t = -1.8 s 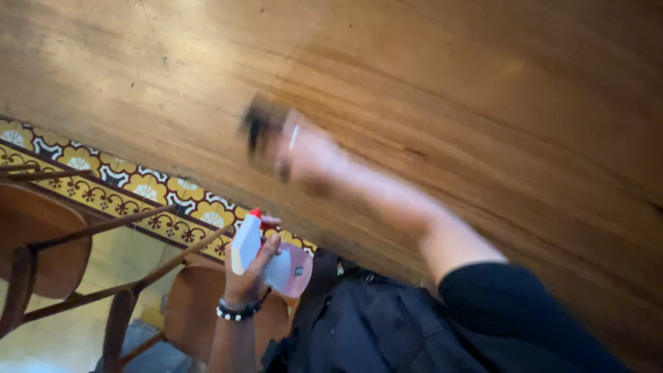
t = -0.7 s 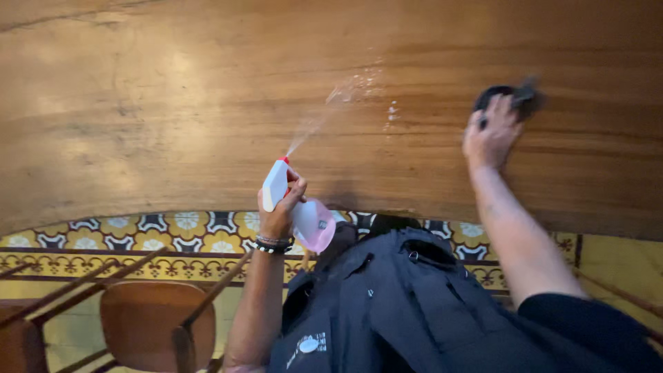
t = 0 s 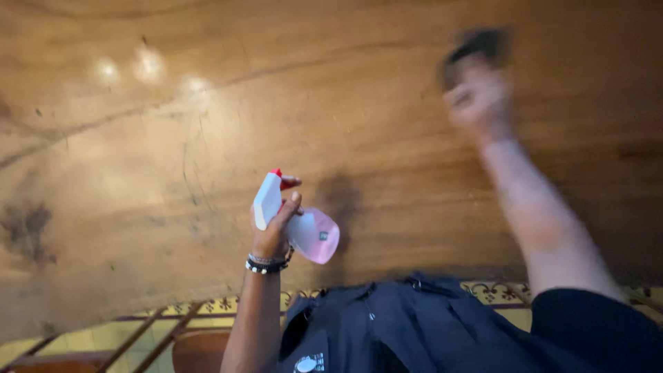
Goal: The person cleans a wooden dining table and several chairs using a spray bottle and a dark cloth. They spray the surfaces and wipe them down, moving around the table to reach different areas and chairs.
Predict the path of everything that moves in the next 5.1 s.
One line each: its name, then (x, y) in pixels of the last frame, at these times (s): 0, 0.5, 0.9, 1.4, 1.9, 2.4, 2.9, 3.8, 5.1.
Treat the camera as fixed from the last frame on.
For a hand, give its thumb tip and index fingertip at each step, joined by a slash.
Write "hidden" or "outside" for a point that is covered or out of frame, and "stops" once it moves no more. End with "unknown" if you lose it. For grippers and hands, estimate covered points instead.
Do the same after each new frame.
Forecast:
pink spray bottle with white trigger head: (297, 224) (273, 209) (244, 233) (229, 283) (269, 293) (238, 316) (194, 322) (102, 314) (2, 253)
dark cleaning cloth: (474, 54) (247, 110) (514, 106) (499, 216) (494, 202) (389, 142) (307, 197) (266, 205) hidden
left hand: (297, 196)/(290, 177) (271, 182)/(267, 164) (251, 208)/(251, 184) (241, 261)/(246, 241) (278, 271)/(280, 248) (232, 285)/(225, 279) (191, 293)/(191, 287) (91, 289)/(92, 267) outside/(1, 215)
right hand: (456, 86)/(483, 60) (270, 122)/(248, 102) (472, 96)/(484, 85) (467, 202)/(488, 192) (463, 222)/(473, 211) (355, 155)/(376, 132) (310, 223)/(304, 203) (258, 222)/(259, 200) unknown

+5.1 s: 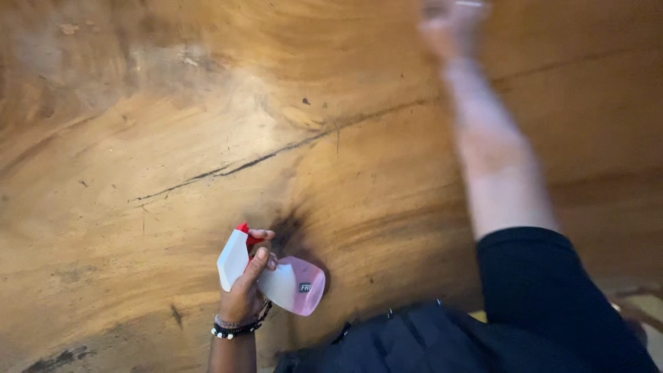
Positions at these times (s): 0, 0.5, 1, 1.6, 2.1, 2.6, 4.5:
pink spray bottle with white trigger head: (275, 278) (203, 306) outside outside outside outside outside
dark cleaning cloth: hidden (338, 232) (158, 214) (369, 198) (464, 270) (319, 198) hidden
left hand: (262, 251)/(259, 232) (192, 272)/(187, 263) (161, 353)/(159, 327) outside/(191, 362) outside/(197, 369) outside/(118, 350) outside

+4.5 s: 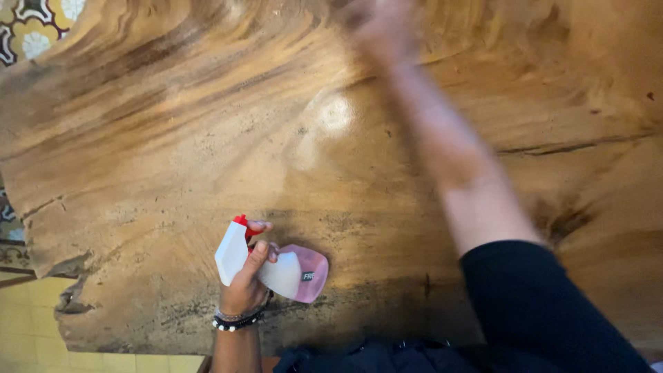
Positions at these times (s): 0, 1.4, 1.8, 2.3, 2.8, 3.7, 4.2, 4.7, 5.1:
pink spray bottle with white trigger head: (276, 269) outside outside outside outside outside outside outside outside
dark cleaning cloth: hidden (489, 324) (426, 249) (162, 329) (216, 252) (98, 165) (302, 228) (34, 142) (238, 235)
left hand: (263, 245)/(257, 227) (216, 363)/(223, 329) (165, 362)/(161, 349) (105, 361)/(111, 335) outside/(41, 351) outside outside outside outside
right hand: (330, 63)/(321, 51) (444, 300)/(475, 296) (391, 239)/(414, 224) (185, 354)/(163, 339) (203, 265)/(197, 249) (93, 206)/(91, 177) (273, 227)/(291, 221) (16, 177)/(15, 142) (224, 210)/(252, 243)

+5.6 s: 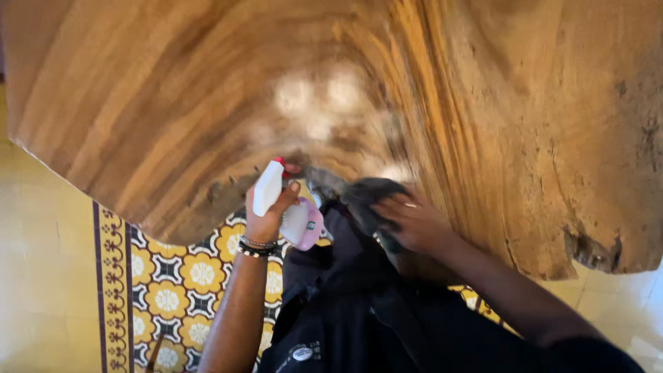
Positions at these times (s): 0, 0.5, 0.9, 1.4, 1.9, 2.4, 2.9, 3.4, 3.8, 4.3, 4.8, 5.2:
pink spray bottle with white trigger head: (291, 211) (275, 219) (261, 245) (280, 284) (286, 299) (179, 279) (71, 240) outside outside outside outside outside
dark cleaning cloth: (373, 203) outside (301, 136) (361, 70) (452, 160) (264, 59) (78, 85) (58, 23) outside outside outside outside
left hand: (297, 188)/(291, 170) (279, 194)/(272, 177) (266, 223)/(261, 208) (282, 260)/(276, 246) (279, 278)/(272, 264) (176, 257)/(171, 245) (56, 214)/(54, 204) outside outside outside outside outside
right hand: (388, 224)/(377, 198) (401, 4)/outside (336, 162)/(322, 135) (355, 108)/(365, 74) (426, 176)/(455, 148) (243, 87)/(257, 48) (83, 123)/(72, 80) (44, 13)/(67, 8) outside outside outside outside

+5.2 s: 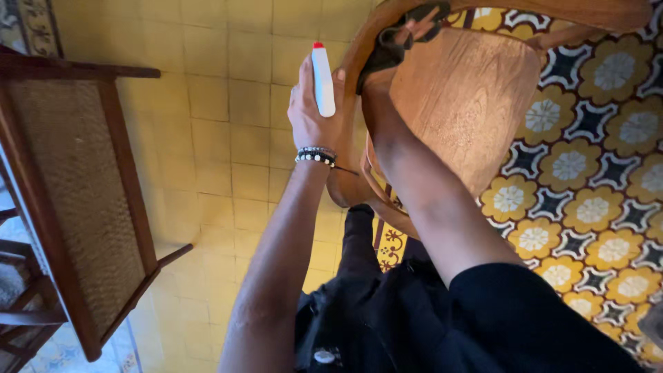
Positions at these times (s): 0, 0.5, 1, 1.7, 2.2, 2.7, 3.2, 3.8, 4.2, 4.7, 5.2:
pink spray bottle with white trigger head: (323, 87) (321, 81) (335, 24) (340, 21) (346, 22) (353, 13) outside (362, 13) (348, 63) (394, 72) (438, 73)
dark cleaning cloth: (399, 39) (434, 233) (442, 10) (487, 115) (423, 143) (406, 186) (419, 73) (502, 215) hidden hidden hidden
wooden armchair with curved back: (456, 109) (456, 109) (456, 109) (456, 109) (456, 109) (456, 109) (456, 109) (455, 126) (452, 137) (466, 143) (474, 145)
left hand: (342, 65)/(307, 44) (348, 57)/(311, 36) outside (369, 10)/outside (367, 13)/outside (361, 15)/outside (342, 15)/outside (396, 2)/outside (410, 53)/(413, 7) (454, 62)/(455, 60) (499, 75)/(504, 61)
right hand: (371, 35)/(365, 23) (437, 227)/(442, 221) (453, 28)/(457, 2) (499, 104)/(534, 99) (420, 141)/(417, 125) (412, 201)/(396, 187) (414, 98)/(414, 68) (517, 198)/(513, 206) (385, 215)/(352, 213) (408, 203)/(400, 192) (425, 209)/(418, 198)

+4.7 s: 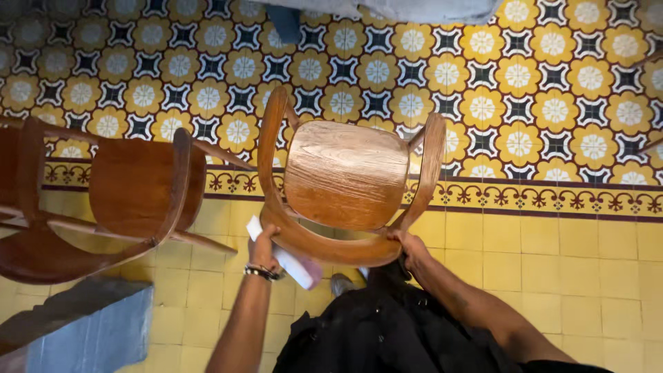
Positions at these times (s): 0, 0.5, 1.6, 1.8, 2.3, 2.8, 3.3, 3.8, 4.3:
pink spray bottle with white trigger head: (287, 259) (284, 235) (263, 196) (207, 233) (169, 250) (127, 270) (104, 284) (93, 287) (75, 295)
dark cleaning cloth: hidden hidden (384, 199) (336, 199) (208, 180) (113, 206) (44, 269) (32, 260) outside
wooden armchair with curved back: (345, 178) (347, 171) (357, 98) stops
left hand: (280, 223)/(280, 218) (283, 200)/(278, 194) (248, 168)/(234, 168) (178, 205)/(168, 211) (142, 215)/(135, 228) (121, 248)/(101, 264) (86, 279)/(92, 287) (75, 280)/(81, 289) (48, 289)/(48, 292)
right hand: (388, 228)/(382, 232) (392, 212)/(387, 215) (374, 173)/(361, 182) (318, 190)/(319, 195) (196, 174)/(195, 172) (95, 202)/(100, 203) (62, 281)/(49, 281) (40, 272)/(39, 269) outside/(1, 282)

